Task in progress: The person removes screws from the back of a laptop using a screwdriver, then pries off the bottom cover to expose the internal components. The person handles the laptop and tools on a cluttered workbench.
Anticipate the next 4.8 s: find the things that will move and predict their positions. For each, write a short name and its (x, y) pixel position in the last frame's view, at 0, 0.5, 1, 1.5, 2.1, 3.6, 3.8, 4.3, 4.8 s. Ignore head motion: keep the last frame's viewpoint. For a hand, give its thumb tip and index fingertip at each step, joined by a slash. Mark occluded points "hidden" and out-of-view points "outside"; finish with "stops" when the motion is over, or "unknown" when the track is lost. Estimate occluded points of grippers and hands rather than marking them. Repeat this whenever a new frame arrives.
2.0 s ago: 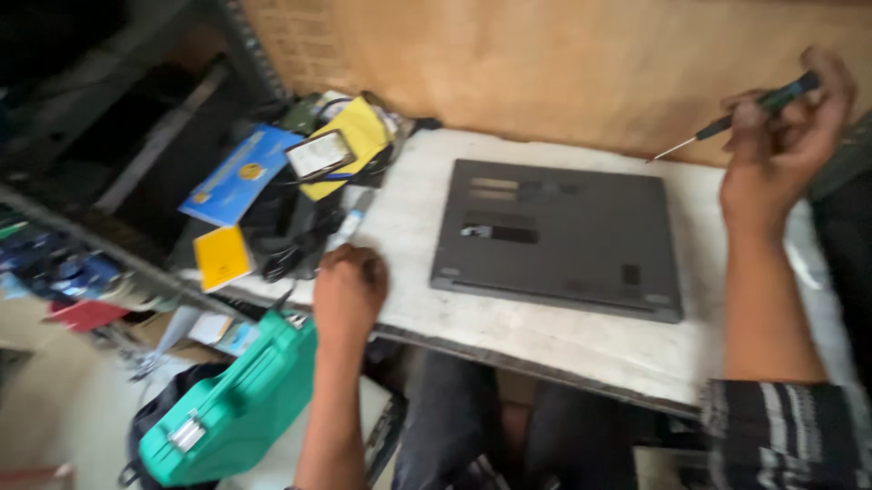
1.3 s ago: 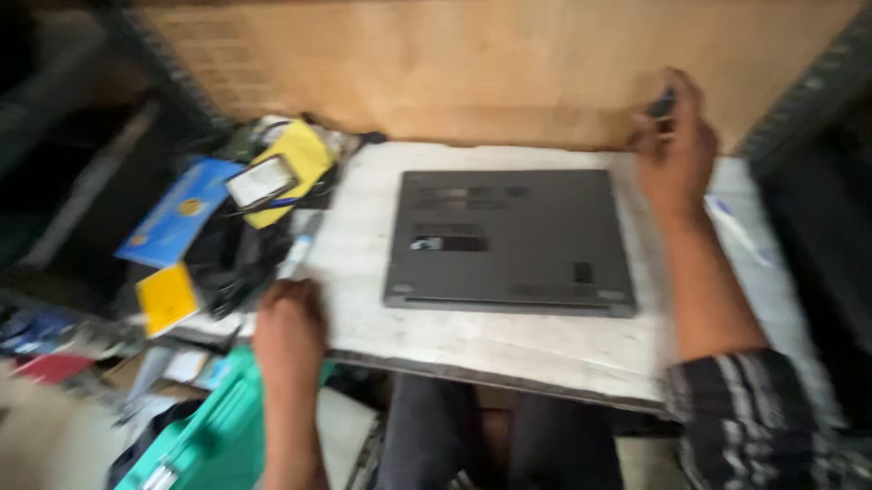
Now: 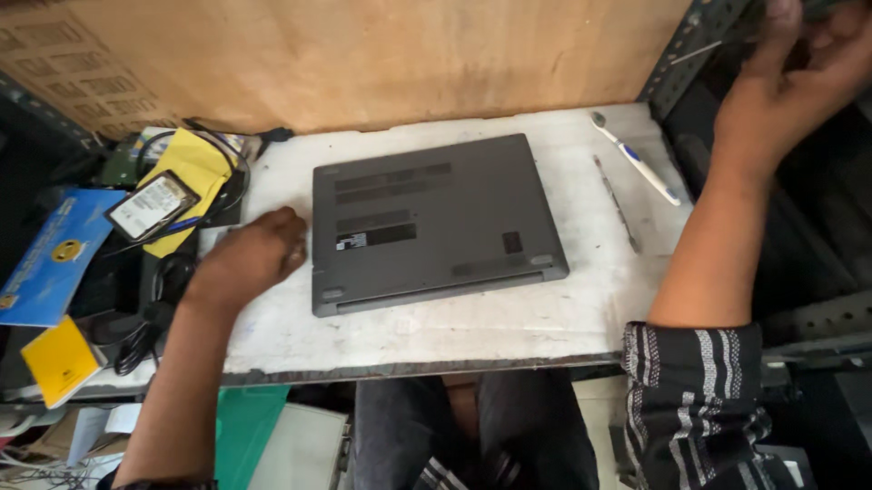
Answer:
dark gray laptop: (433, 223) (433, 223) (433, 223) (436, 216) (432, 248) (443, 216) (440, 175) stops
black and green screwdriver: (752, 33) (749, 42) (743, 41) (580, 78) (562, 92) (668, 44) (694, 47) (696, 75) (683, 75)
left hand: (301, 243)/(299, 231) (586, 151)/(583, 142) (591, 140)/(602, 140) (441, 167)/(438, 156) (429, 217)/(415, 177) (481, 166)/(421, 132) (483, 138)/(416, 105) (479, 129)/(418, 89) (483, 119)/(422, 84)
right hand: (767, 28)/outside (754, 44)/outside (743, 32)/outside (582, 71)/(608, 19) (555, 86)/(576, 30) (682, 36)/(774, 13) (709, 42)/(818, 24) (711, 79)/(833, 52) (692, 67)/(792, 39)

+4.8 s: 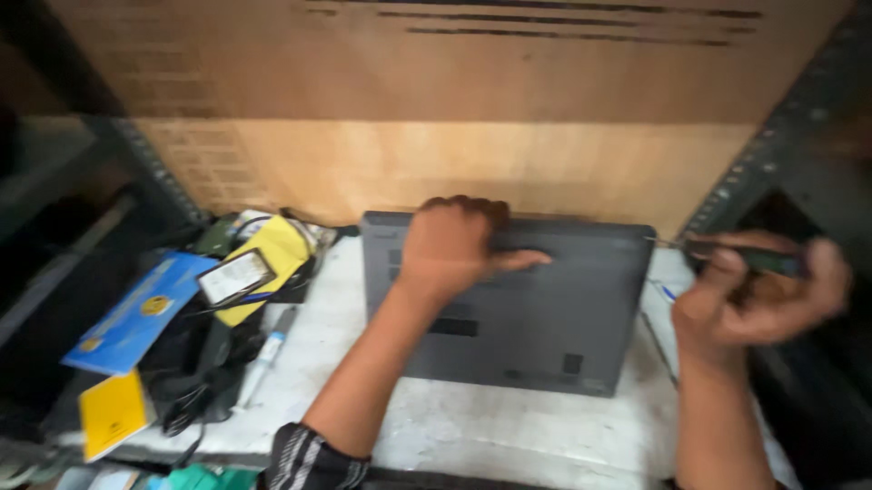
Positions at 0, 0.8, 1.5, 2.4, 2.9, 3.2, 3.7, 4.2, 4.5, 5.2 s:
dark gray laptop: (504, 308) (489, 354) stops
black and green screwdriver: (722, 253) (618, 228) (596, 245) (590, 252) (588, 248) (586, 249) (597, 251) stops
left hand: (545, 261)/(494, 224) (513, 265)/(475, 280) (505, 282)/(472, 291) (570, 258)/(580, 250) (582, 262)/(573, 246) (588, 259)/(593, 258) (585, 261)/(581, 254) (588, 260)/(597, 253) (586, 265)/(591, 249) (558, 283)/(568, 261)
right hand: (730, 248)/(817, 243) (600, 225)/(628, 184) (584, 230)/(603, 198) (584, 235)/(590, 212) (577, 239)/(587, 213) (584, 230)/(585, 204) (595, 239)/(602, 209) (597, 233)/(591, 208) (594, 234)/(593, 205) (597, 236)/(606, 199)

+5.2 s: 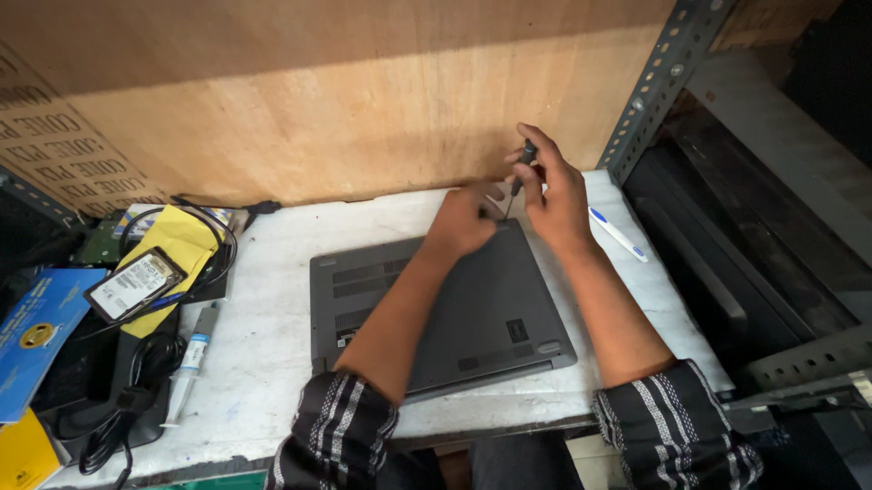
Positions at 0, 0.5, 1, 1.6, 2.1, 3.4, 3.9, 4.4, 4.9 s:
black and green screwdriver: (518, 180) (526, 173) (641, 141) (590, 190) (577, 198) (653, 294) (644, 310) stops
left hand: (492, 221)/(499, 196) (500, 223)/(502, 196) (549, 219)/(557, 196) (378, 252)/(384, 244) (350, 254)/(347, 244) (350, 254)/(343, 254) (370, 254)/(340, 259) (362, 266)/(332, 297) (492, 252)/(489, 224)
right hand: (520, 166)/(522, 125) (530, 160)/(537, 119) (654, 126)/(689, 90) (579, 209)/(582, 189) (572, 214)/(566, 190) (611, 269)/(617, 258) (522, 385)/(530, 317) (540, 339)/(558, 332) outside/(453, 486)

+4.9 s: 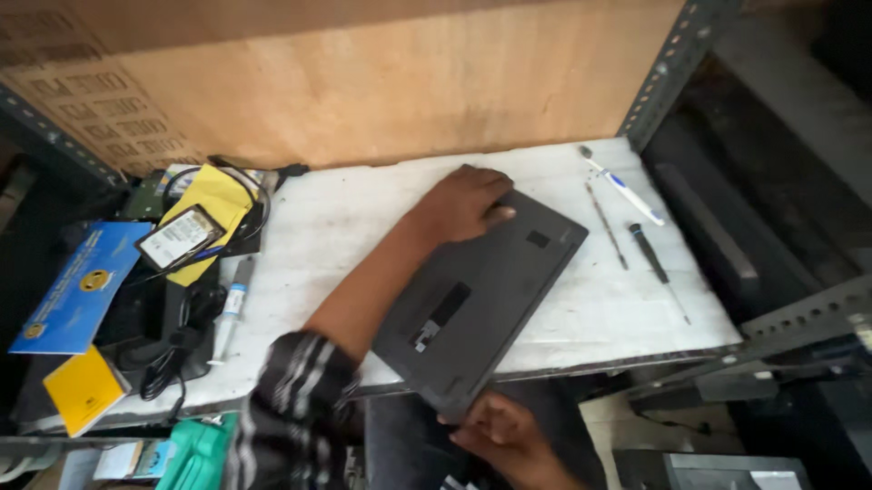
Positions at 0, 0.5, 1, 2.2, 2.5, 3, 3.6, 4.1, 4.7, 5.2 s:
dark gray laptop: (467, 283) (474, 302) (451, 266) (453, 275) stops
left hand: (513, 214)/(510, 188) (530, 185)/(502, 191) (345, 187)/(334, 223) (408, 226)/(407, 227) (416, 220)/(411, 216) (423, 199)/(415, 205) (409, 218)/(405, 215) (390, 214)/(385, 219) (389, 207)/(387, 211) (384, 208)/(385, 210)
right hand: (460, 442)/(472, 429) (487, 412)/(534, 402) (569, 207)/(580, 197) (474, 209)/(473, 202) (467, 215)/(464, 203) (463, 191)/(464, 192) (454, 216)/(452, 202) (448, 217)/(455, 212) (451, 197)/(453, 200) (466, 191)/(467, 195)

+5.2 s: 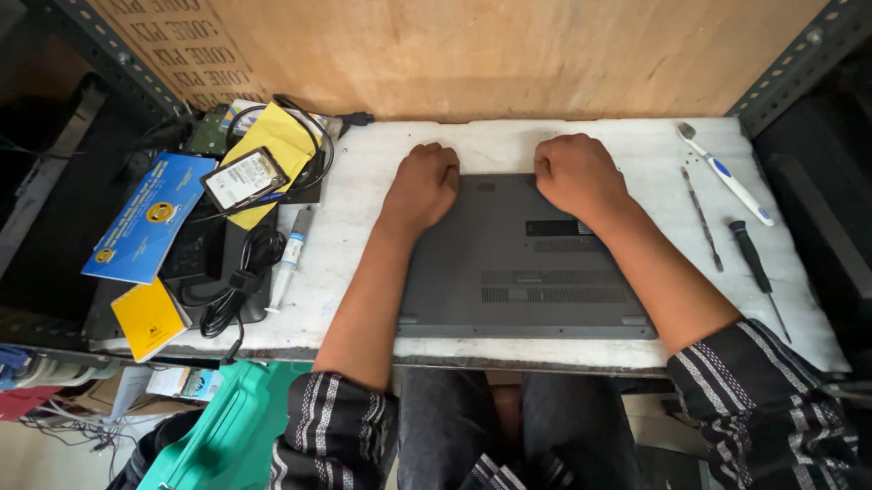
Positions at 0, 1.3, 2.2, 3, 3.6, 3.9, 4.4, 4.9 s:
dark gray laptop: (520, 253) (520, 253) (521, 253) (521, 250) (534, 203) (541, 209) (543, 207) (544, 225)
thin metal pry tool: (702, 218) (702, 218) (703, 218) (669, 251) (813, 150) (838, 138) outside (583, 115)
left hand: (452, 171)/(452, 173) (464, 165)/(450, 174) (448, 317)/(386, 246) (449, 329)/(401, 280) (438, 206)/(365, 191) (456, 211)/(360, 198) (457, 190)/(335, 189) (457, 225)/(337, 215)
right hand: (543, 162)/(542, 167) (540, 143)/(566, 165) (710, 249)/(717, 237) (688, 294)/(671, 297) (783, 202)/(753, 214) (782, 195)/(748, 204) (785, 107)/(755, 117) (575, 142)/(567, 132)

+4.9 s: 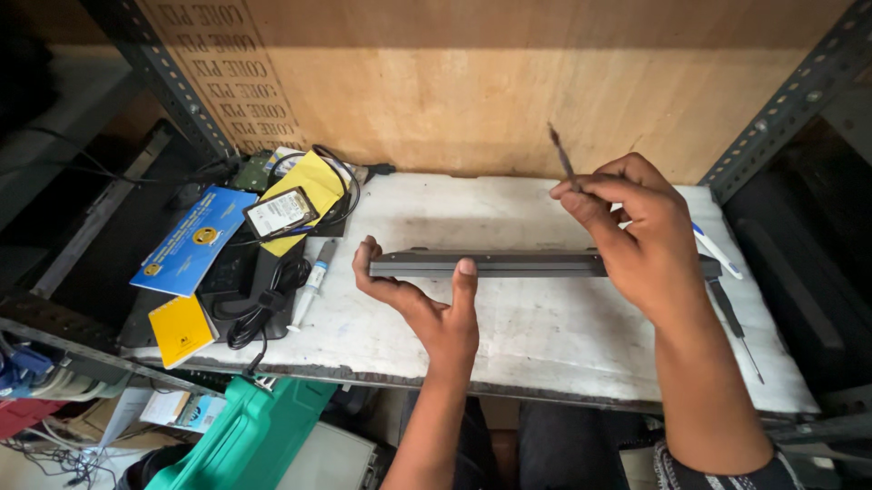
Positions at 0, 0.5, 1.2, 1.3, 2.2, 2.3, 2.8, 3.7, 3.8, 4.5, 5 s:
dark gray laptop: (540, 264) (533, 266) (530, 276) (528, 281) (521, 259) (525, 229) (533, 245) (541, 258) (536, 262) (552, 266) (561, 280)
thin metal pry tool: (571, 177) (611, 206) (624, 386) (678, 382) (673, 268) (688, 258) (676, 327) (677, 276) (582, 276) (568, 235) (519, 210)
left hand: (467, 259)/(367, 246) (465, 266)/(368, 249) (467, 282)/(370, 265) (464, 288)/(374, 271) (406, 288)/(407, 255) (411, 269)/(409, 230) (402, 221)/(390, 194) (433, 238)/(385, 225) (435, 241)/(377, 231) (423, 256)/(375, 247) (388, 253)/(374, 265)
right hand: (564, 196)/(558, 189) (567, 231)/(567, 228) (553, 324)/(564, 315) (620, 316)/(625, 304) (616, 268)/(655, 286) (617, 245)/(658, 260) (620, 271)/(660, 286) (588, 271)/(603, 257) (522, 270)/(538, 261) (496, 262)/(504, 244) (458, 257)/(480, 223)

